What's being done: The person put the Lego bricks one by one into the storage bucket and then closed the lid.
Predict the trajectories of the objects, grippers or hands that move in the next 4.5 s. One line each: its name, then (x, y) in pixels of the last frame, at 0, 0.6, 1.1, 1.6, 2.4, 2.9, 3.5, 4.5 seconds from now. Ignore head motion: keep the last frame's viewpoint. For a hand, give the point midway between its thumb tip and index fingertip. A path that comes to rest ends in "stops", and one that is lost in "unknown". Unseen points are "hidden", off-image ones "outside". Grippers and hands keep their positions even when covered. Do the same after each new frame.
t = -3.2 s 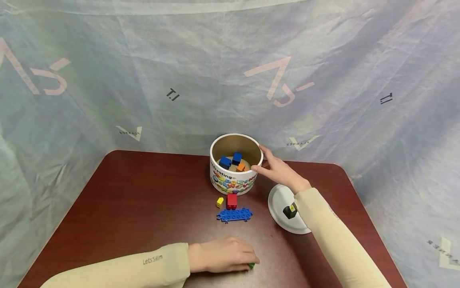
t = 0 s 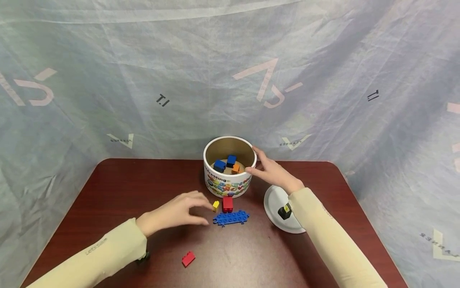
narrow red brick: (188, 258) (188, 258) (189, 258) (193, 244) (194, 236) (197, 227) (209, 189) (229, 155)
left hand: (212, 218) (197, 257) (195, 259) (197, 249) (197, 239) (200, 227) (211, 192) (232, 158)

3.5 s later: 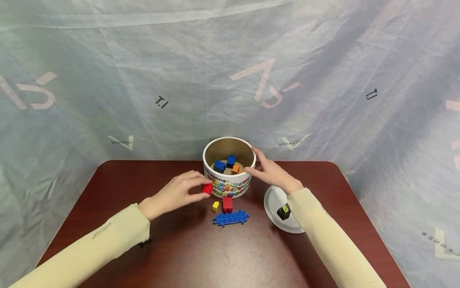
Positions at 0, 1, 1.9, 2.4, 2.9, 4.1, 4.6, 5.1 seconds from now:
narrow red brick: (208, 189) (228, 156) (229, 172) stops
left hand: (210, 192) (231, 158) (230, 156) (224, 167) (219, 183) (219, 206) stops

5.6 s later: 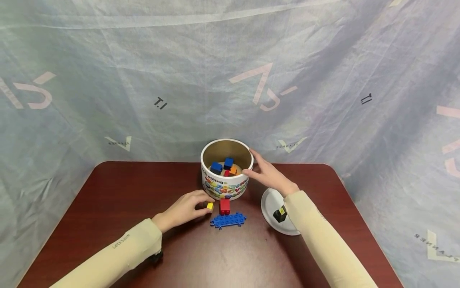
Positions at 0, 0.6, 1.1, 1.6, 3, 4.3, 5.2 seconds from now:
small yellow brick: (210, 206) (210, 199) (212, 187) (214, 165) hidden hidden hidden
left hand: (212, 208) (213, 201) (214, 187) (215, 165) (228, 156) (225, 186) (224, 205)

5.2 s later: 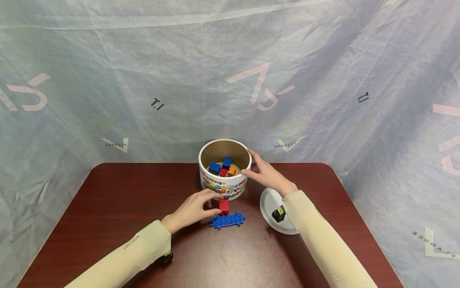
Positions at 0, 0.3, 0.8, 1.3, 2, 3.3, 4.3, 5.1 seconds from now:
square red brick: (224, 207) (224, 207) (224, 207) (225, 208) (228, 207) (222, 167) (226, 152) (229, 174)
left hand: (222, 205) (222, 206) (224, 208) (225, 209) (227, 207) (221, 169) (226, 152) (224, 161)

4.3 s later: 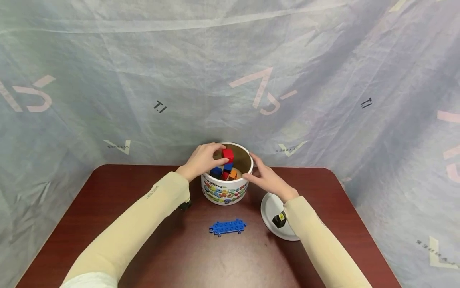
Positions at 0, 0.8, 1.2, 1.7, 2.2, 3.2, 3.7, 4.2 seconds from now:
square red brick: (228, 155) (231, 178) (231, 178) hidden hidden hidden hidden hidden
left hand: (227, 155) (225, 165) (226, 178) (223, 203) (223, 221) (221, 228) stops

